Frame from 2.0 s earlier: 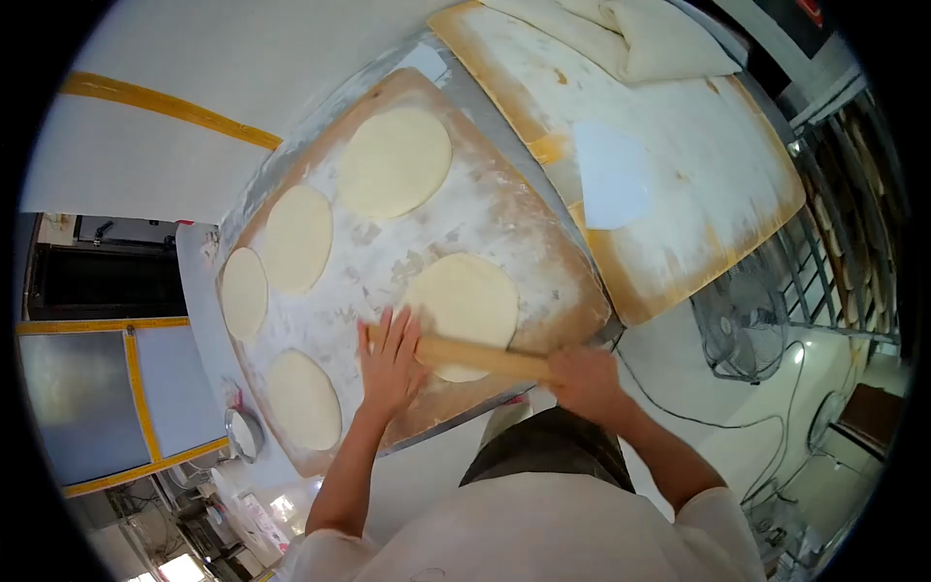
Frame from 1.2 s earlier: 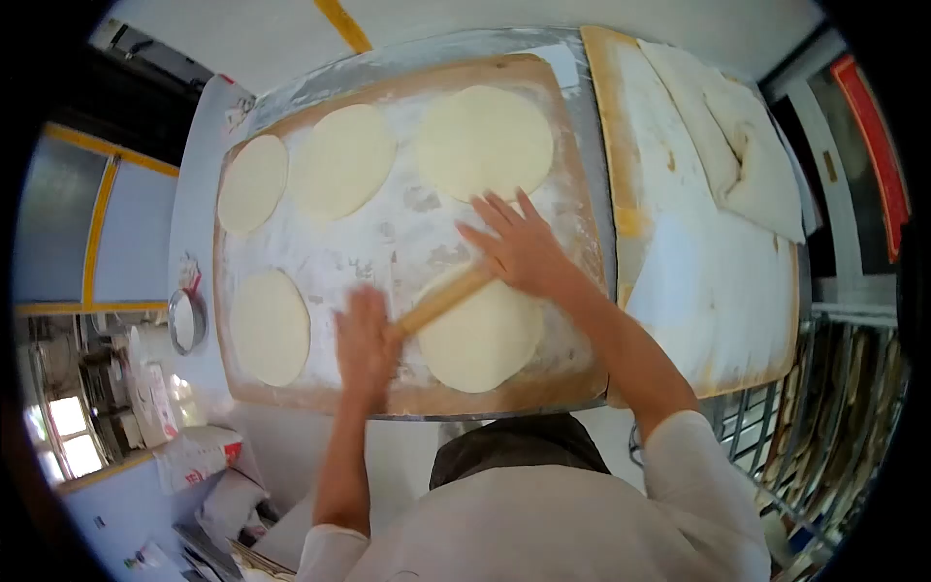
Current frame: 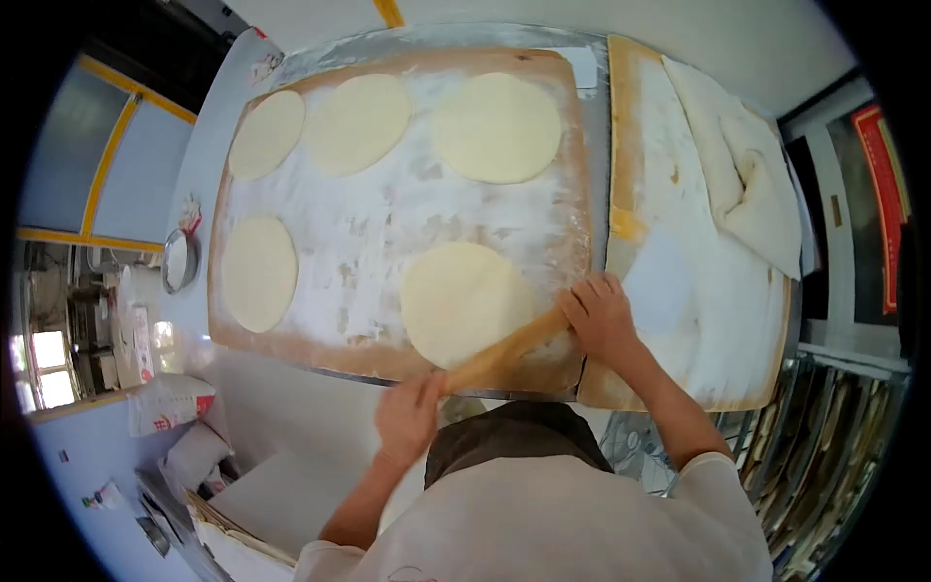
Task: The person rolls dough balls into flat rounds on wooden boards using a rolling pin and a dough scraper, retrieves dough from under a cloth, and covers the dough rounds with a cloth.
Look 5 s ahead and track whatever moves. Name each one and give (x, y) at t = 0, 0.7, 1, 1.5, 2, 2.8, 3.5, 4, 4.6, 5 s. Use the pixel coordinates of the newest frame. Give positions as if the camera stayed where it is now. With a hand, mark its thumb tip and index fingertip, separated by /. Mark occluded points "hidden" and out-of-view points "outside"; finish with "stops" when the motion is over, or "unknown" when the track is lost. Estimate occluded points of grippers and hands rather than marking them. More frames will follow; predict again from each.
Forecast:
wooden rolling pin: (505, 351) (482, 335) (427, 365) (460, 345) (397, 347) (423, 306) (466, 349) (451, 344) (515, 306) (423, 351)
left hand: (436, 399)/(433, 367) (465, 295)/(473, 249) (400, 352)/(413, 308) (448, 310)/(469, 274) (377, 327)/(386, 288) (368, 337)/(348, 296) (442, 417)/(408, 373) (413, 390)/(389, 360) (557, 272)/(572, 227) (381, 352)/(371, 305)
right hand: (569, 329)/(559, 300) (542, 385)/(562, 378) (456, 430)/(478, 420) (458, 433)/(481, 423) (416, 423)/(437, 408) (475, 289)/(465, 248) (517, 321)/(501, 279) (486, 295)/(469, 261) (555, 397)/(574, 390) (459, 434)/(477, 417)

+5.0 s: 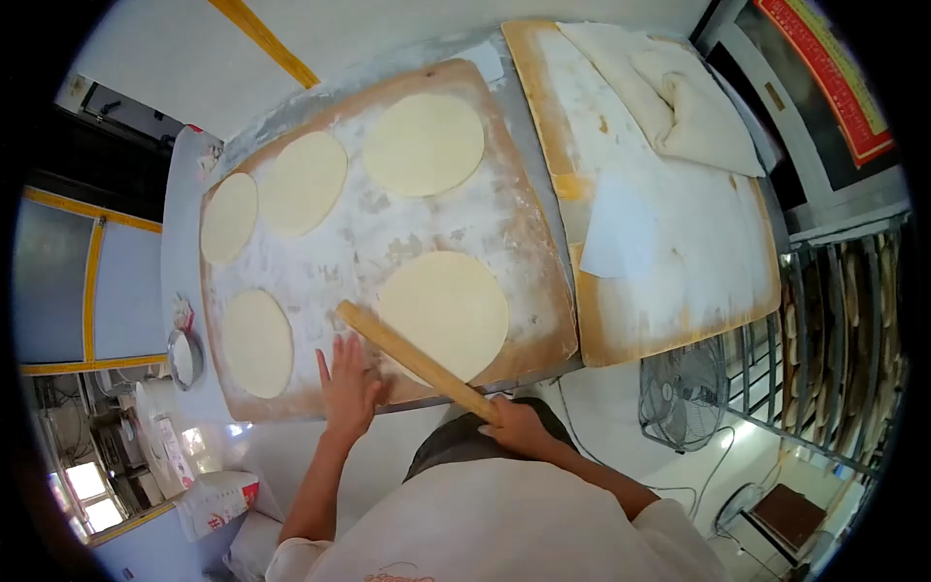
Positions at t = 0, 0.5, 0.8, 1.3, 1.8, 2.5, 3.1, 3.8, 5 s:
wooden rolling pin: (422, 365) (580, 261) (558, 239) (558, 239) (558, 239) (558, 239) (558, 239) (558, 239) (375, 325)
flat dough round: (442, 317) (442, 317) (442, 317) (442, 317) (445, 317) (348, 317) (345, 311) stops
white plastic dough scraper: (618, 230) (618, 230) (618, 230) (608, 232) (510, 311) (429, 286) (506, 273) (593, 235) (625, 204)
left hand: (383, 377)/(360, 336) (472, 296)/(456, 250) (595, 276)/(581, 248) (419, 281)/(411, 275) (402, 315)/(403, 315) (396, 316)/(363, 275) (360, 284)/(327, 250) (367, 303)/(332, 271) (376, 371)/(356, 330)
right hand: (482, 433)/(494, 412) (575, 334)/(594, 331) (645, 257)/(656, 254) (633, 239)/(630, 220) (514, 316)/(510, 306) (423, 287)/(421, 279) (520, 273)/(518, 263) (612, 246)/(613, 241) (451, 320)/(439, 300)

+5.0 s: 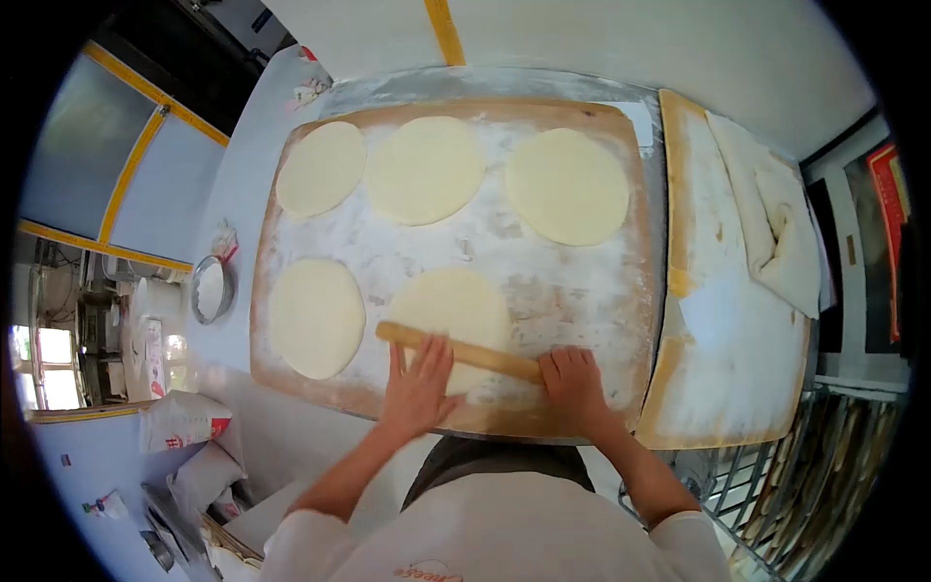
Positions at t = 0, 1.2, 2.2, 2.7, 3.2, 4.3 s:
wooden rolling pin: (473, 355) (484, 398) (486, 372) (672, 306) (733, 330) (733, 330)
cream cloth: (770, 215) (770, 215) (770, 215) (770, 215) (781, 243) (735, 380)
left hand: (455, 398)/(450, 352) (470, 461)/(451, 454) (442, 336)/(433, 297) (620, 312)/(631, 295) (812, 242)/(791, 238) (783, 353)/(794, 329)
right hand: (548, 374)/(545, 353) (515, 353)/(493, 321) (528, 407)/(528, 385) (657, 382)/(668, 373) (729, 413)/(732, 402) (709, 486)/(698, 473)

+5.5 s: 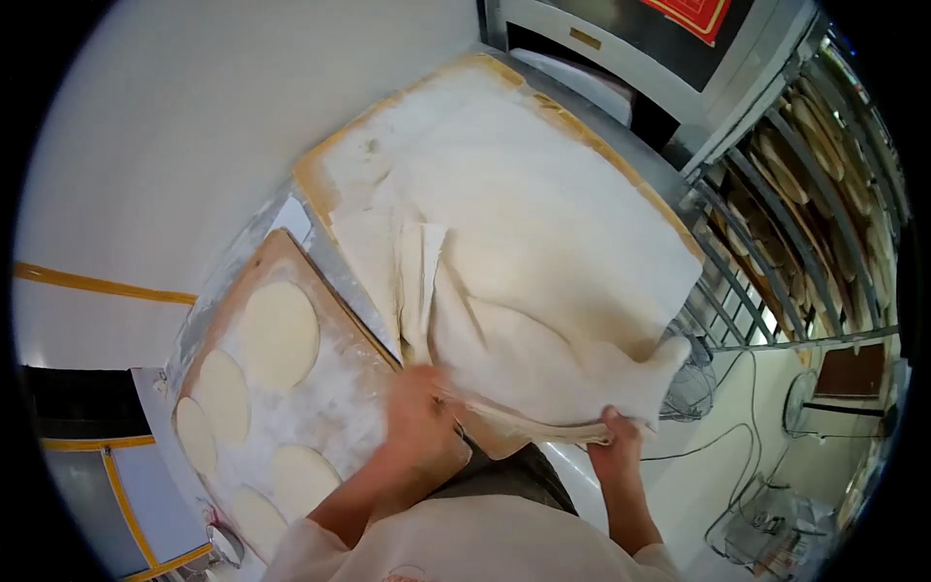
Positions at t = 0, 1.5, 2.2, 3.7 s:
cream cloth: (516, 313) (80, 417) (79, 437) (296, 442)

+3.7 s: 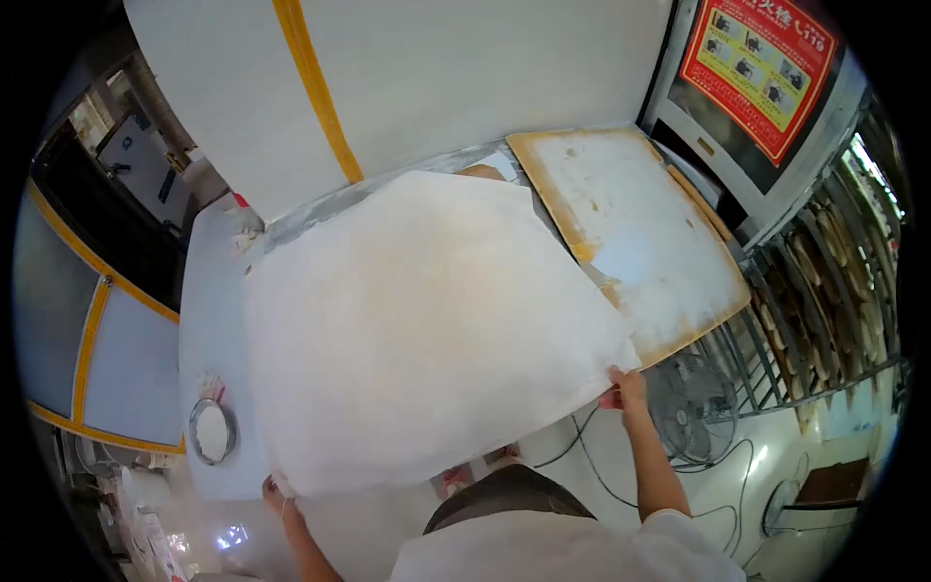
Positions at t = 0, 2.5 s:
cream cloth: (429, 327) (513, 311)
left hand: (274, 475)/(273, 473) (476, 289)/(473, 286)
right hand: (609, 370)/(608, 373) (606, 453)/(605, 443)

